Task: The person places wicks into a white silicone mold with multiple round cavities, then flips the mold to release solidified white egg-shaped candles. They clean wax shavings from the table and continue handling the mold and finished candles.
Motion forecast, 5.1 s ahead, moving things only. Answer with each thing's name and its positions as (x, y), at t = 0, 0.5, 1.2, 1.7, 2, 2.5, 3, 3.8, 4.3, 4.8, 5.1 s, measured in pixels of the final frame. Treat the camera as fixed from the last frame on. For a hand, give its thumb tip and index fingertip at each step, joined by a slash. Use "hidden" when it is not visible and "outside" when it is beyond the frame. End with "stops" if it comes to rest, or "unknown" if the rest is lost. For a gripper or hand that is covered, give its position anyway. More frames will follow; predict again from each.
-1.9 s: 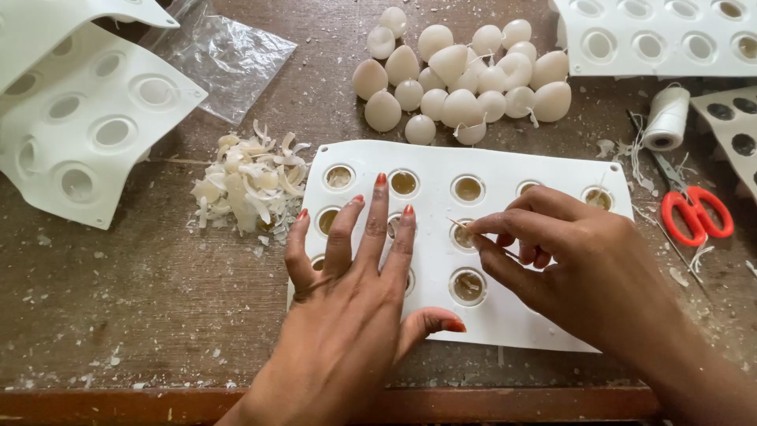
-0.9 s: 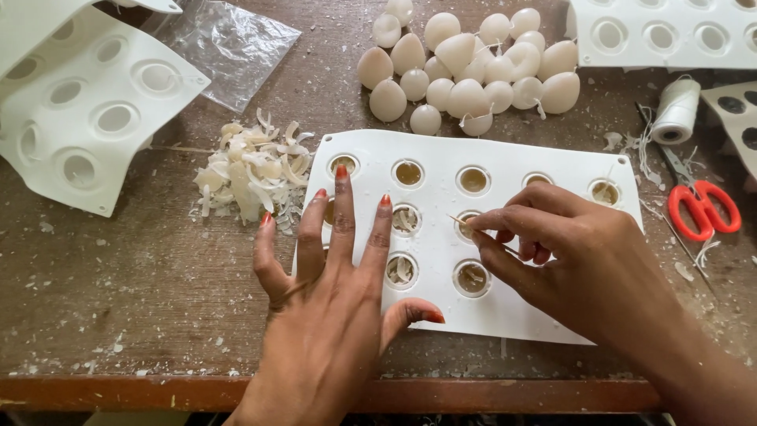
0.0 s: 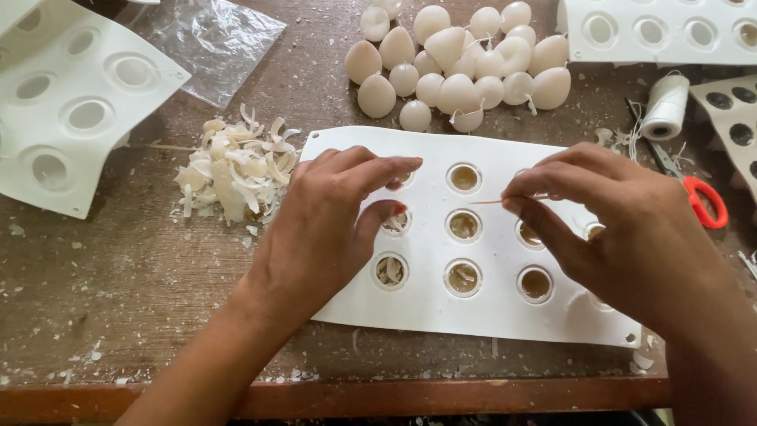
wooden toothpick: (506, 200) (526, 256) (498, 264) (480, 270) (479, 284) (476, 274) (485, 266) (482, 263) (478, 277) stops
left hand: (402, 209)/(417, 169) (408, 228)/(427, 211) (431, 247)/(424, 229) (431, 246)/(429, 222) (431, 242)/(432, 224) (445, 250)/(445, 237) (455, 277)/(464, 246) (428, 258)/(462, 248) (451, 265)/(472, 232) (447, 256)/(464, 225) (451, 258)/(466, 227)
right hand: (515, 214)/(515, 193) (544, 274)/(533, 252) (505, 280)/(504, 260) (514, 289)/(494, 255) (508, 302)/(497, 270) (500, 288)/(485, 260) (509, 282)/(501, 254) (500, 292)/(494, 256) (493, 301)/(489, 265) (486, 302)/(483, 265) (485, 300)/(483, 266)

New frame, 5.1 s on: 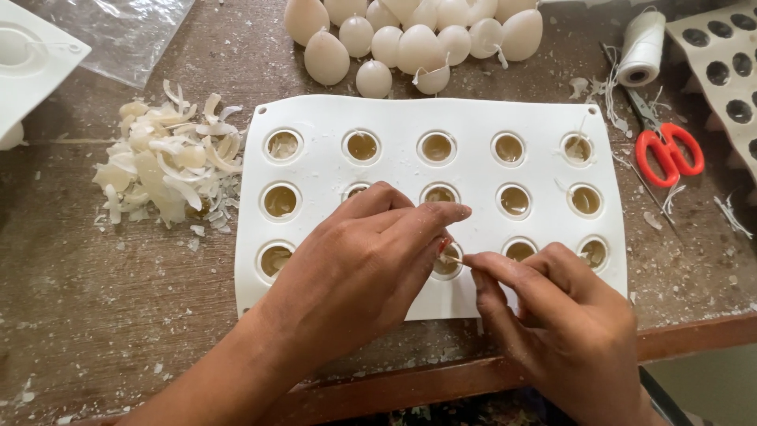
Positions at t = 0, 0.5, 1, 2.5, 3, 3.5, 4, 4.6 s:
wooden toothpick: (466, 263) (462, 268) (458, 273) (550, 270) (545, 267) (564, 279) (520, 271) (471, 262)
left hand: (446, 248)/(460, 210) (448, 258)/(456, 215) (446, 254)/(454, 218) (479, 317)/(482, 268) (465, 310)/(475, 273) (460, 315)/(467, 220) (446, 308)/(458, 221) (446, 305)/(454, 211)
right hand: (480, 285)/(478, 250) (480, 291)/(477, 256) (477, 295)/(475, 262) (556, 295)/(552, 269) (558, 293)/(555, 264) (546, 286)/(552, 259) (504, 273)/(480, 247) (476, 269)/(484, 232)

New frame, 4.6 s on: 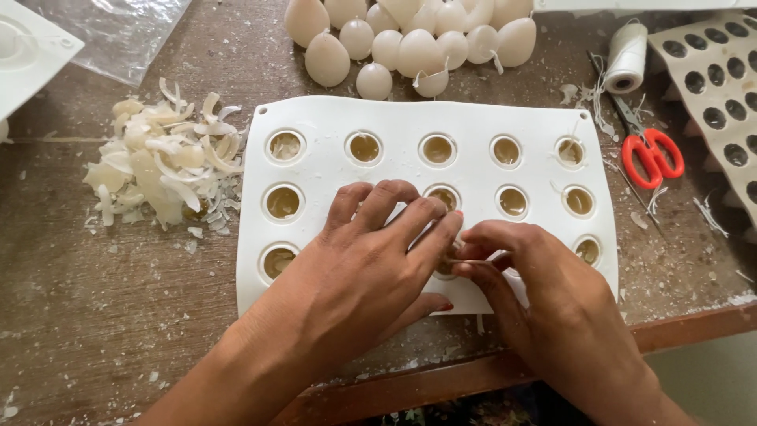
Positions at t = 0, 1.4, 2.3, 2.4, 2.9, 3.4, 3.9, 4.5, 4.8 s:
wooden toothpick: (471, 262) (505, 267) (526, 274) (533, 268) (645, 206) (620, 208) stops
left hand: (441, 305)/(448, 213) (497, 304)/(477, 249) (501, 298)/(487, 275) (497, 293)/(485, 273) (322, 152)/(313, 140) (349, 177)/(343, 167) (341, 172)/(340, 164) (307, 150)/(297, 126) (241, 149)/(231, 146)
right hand: (470, 269)/(478, 232) (535, 276)/(554, 257) (552, 277)/(596, 259) (566, 266)/(616, 250) (683, 207)/(672, 213) (605, 206)/(625, 188) (482, 268)/(467, 244) (460, 195)/(440, 169) (589, 160)/(600, 138)

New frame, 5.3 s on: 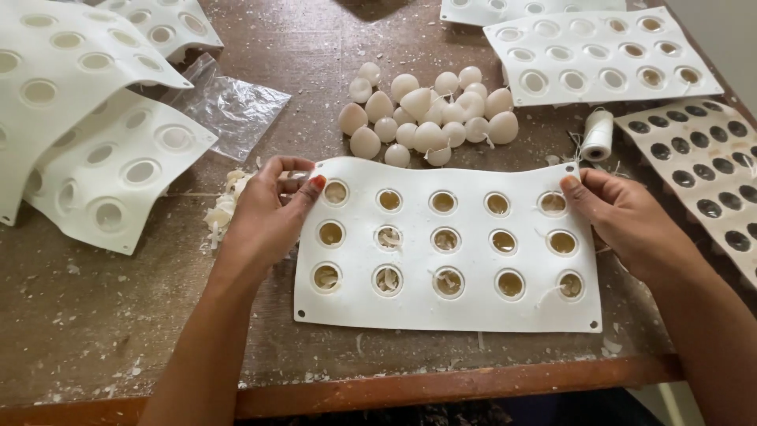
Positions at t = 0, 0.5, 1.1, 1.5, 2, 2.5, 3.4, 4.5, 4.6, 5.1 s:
white silicone mold with 15 round cavities: (446, 243) (451, 155) (447, 255) (442, 258) (443, 257) (445, 238) (448, 238) (448, 237) (440, 248) (440, 241)
left hand: (319, 182)/(310, 172) (288, 130)/(293, 117) (292, 303)/(318, 302) (303, 249)/(292, 249) (322, 233)/(311, 237) (310, 206)/(303, 208) (311, 218)/(307, 210) (302, 219)/(297, 214) (297, 219)/(301, 234) (300, 210)/(293, 205)
right hand: (568, 184)/(556, 191) (657, 102)/(625, 110) (615, 293)/(591, 281) (574, 222)/(572, 217) (563, 216)/(579, 216) (582, 181)/(578, 191) (583, 196)/(578, 196) (589, 193)/(595, 196) (562, 212)/(575, 208) (578, 197)/(585, 204)

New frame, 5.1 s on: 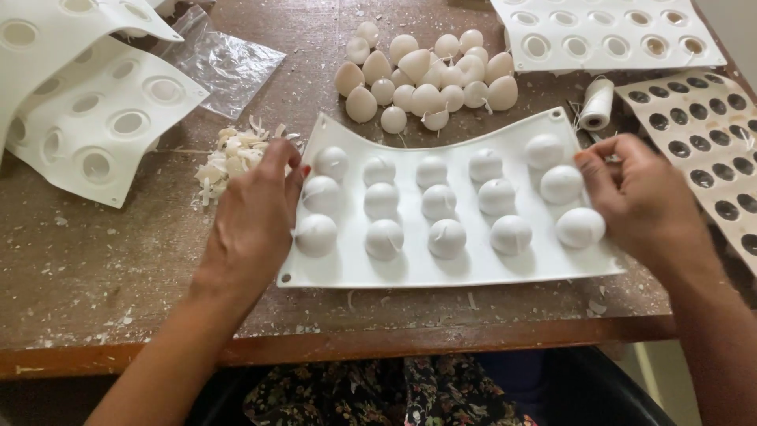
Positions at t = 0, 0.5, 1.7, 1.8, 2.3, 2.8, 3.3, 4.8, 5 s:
white silicone mold with 15 round cavities: (440, 207) (447, 196) (465, 208) (462, 200) (468, 148) (470, 6) outside (411, 12) (411, 12)
wooden toothpick: hidden hidden hidden hidden hidden (607, 235) (607, 235) (683, 181) (689, 183)
left hand: (299, 172)/(292, 168) (295, 155)/(285, 153) (287, 144)/(309, 142) (288, 145)/(309, 144) (311, 197)/(326, 148) (274, 14)/(280, 25) outside/(296, 7) (586, 302)/(629, 287) (481, 306)/(529, 281)
right hand: (579, 167)/(586, 176) (596, 155)/(601, 161) (644, 142)/(614, 148) (642, 139)/(614, 148) (633, 168)/(639, 130) (632, 20)/(638, 11) outside (682, 200)/(686, 196) (685, 206)/(693, 202)

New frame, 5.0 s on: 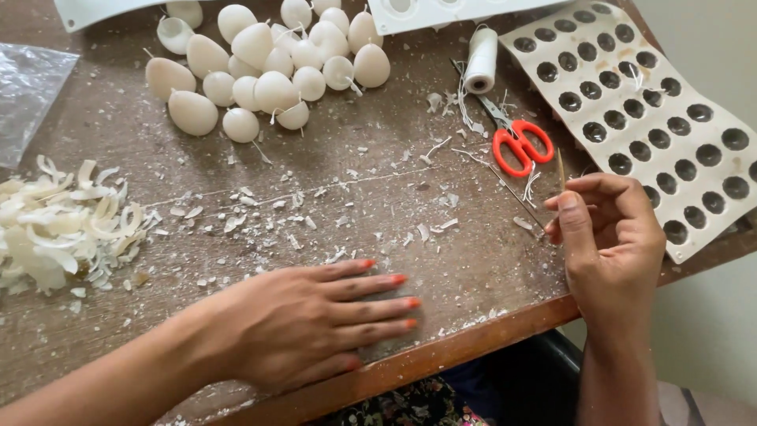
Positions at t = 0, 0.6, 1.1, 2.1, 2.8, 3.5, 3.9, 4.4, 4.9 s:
wooden toothpick: (562, 175) (587, 176) (567, 178) (548, 196) (547, 202) (542, 213) (420, 235) hidden hidden
small bunch of white wick strings: hidden hidden hidden hidden hidden (293, 211) (241, 224) (217, 217) (244, 193)
scattered small wax crumbs: (260, 222) (260, 222) (268, 247) (243, 233) (243, 233) (291, 272) (248, 276) stops
left hand: (361, 359)/(412, 314) (529, 307)/(541, 231) (316, 290)/(267, 194) (467, 248)/(424, 140) (455, 235)/(407, 131) (294, 308)/(264, 210) (207, 240)/(213, 225) (186, 232)/(186, 210) (221, 224)/(227, 214)
right hand: (564, 195)/(571, 188) (592, 192)/(596, 194) (573, 199)/(580, 196) (552, 215)/(560, 204) (548, 218)/(559, 203) (544, 228)/(555, 206) (448, 248)/(447, 228) (228, 204)/(236, 195) (260, 183)/(264, 185)

